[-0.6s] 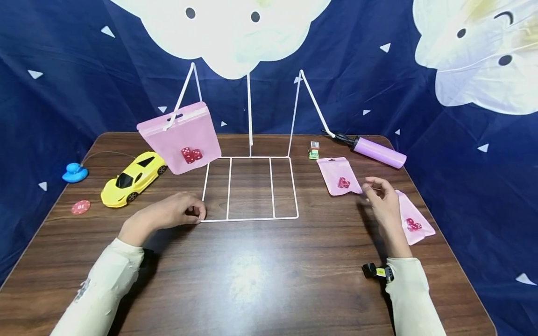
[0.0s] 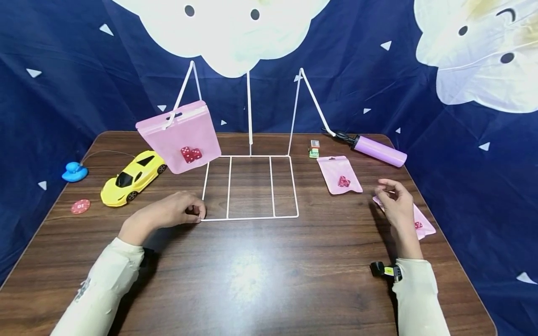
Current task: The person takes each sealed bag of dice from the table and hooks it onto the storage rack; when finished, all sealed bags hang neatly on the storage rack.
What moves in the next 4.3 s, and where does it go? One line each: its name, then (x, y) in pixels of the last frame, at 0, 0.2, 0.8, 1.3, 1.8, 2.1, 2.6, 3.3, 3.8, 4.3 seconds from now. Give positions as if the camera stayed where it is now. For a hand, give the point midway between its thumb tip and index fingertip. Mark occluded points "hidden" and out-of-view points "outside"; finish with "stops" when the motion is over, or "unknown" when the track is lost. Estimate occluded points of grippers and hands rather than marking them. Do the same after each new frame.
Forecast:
right hand: (371, 186) (377, 188) (393, 193) (408, 200) (413, 208) (419, 211) (422, 215) (417, 216) (417, 218) (421, 215)

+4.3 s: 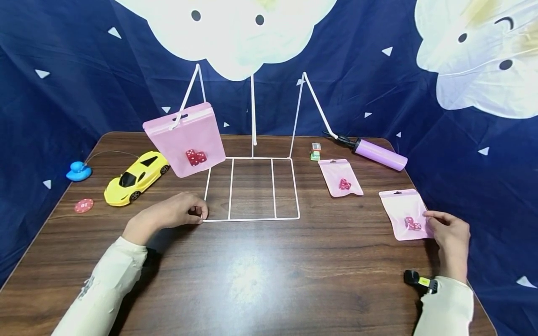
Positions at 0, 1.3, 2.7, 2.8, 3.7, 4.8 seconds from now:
pink sealed bag of red dice: (407, 215) (433, 178) (398, 165) (396, 165) (358, 172) (289, 172)
right hand: (421, 217) (450, 194) (411, 182) (408, 182) (372, 187) (313, 183)

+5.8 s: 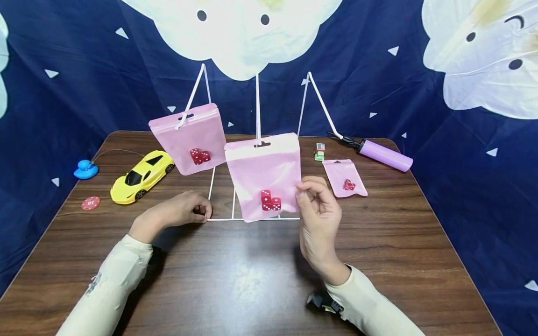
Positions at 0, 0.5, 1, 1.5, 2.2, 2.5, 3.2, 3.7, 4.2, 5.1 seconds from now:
pink sealed bag of red dice: (265, 176) (263, 176) (268, 167) (257, 158) stops
right hand: (290, 188) (288, 187) (292, 184) (296, 182) (300, 179) (304, 175) (310, 169) (317, 168) (328, 165) (337, 170)

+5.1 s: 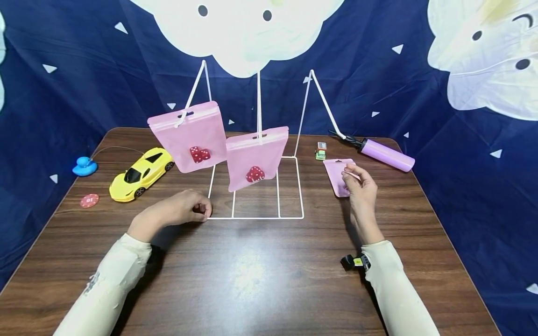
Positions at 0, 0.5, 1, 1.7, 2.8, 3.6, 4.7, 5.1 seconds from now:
pink sealed bag of red dice: (342, 177) (342, 177) (342, 177) (342, 177) (347, 178) (361, 161) (388, 155) (390, 156)
right hand: (339, 170) (350, 172) (361, 177) (362, 183) (362, 186) (374, 170) (400, 175) (402, 177)

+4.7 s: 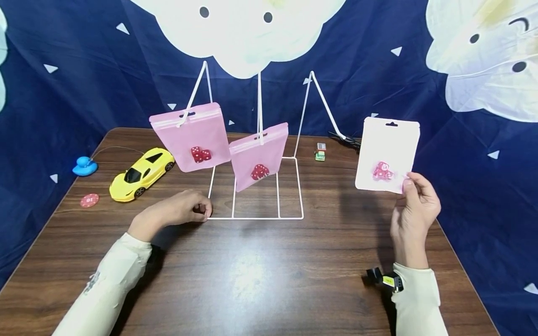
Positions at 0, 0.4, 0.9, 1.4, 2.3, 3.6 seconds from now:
pink sealed bag of red dice: (388, 155) (389, 156) (391, 161) (377, 167) (342, 174) (327, 146)
right hand: (399, 175) (401, 177) (403, 183) (391, 189) (362, 192) (353, 190)

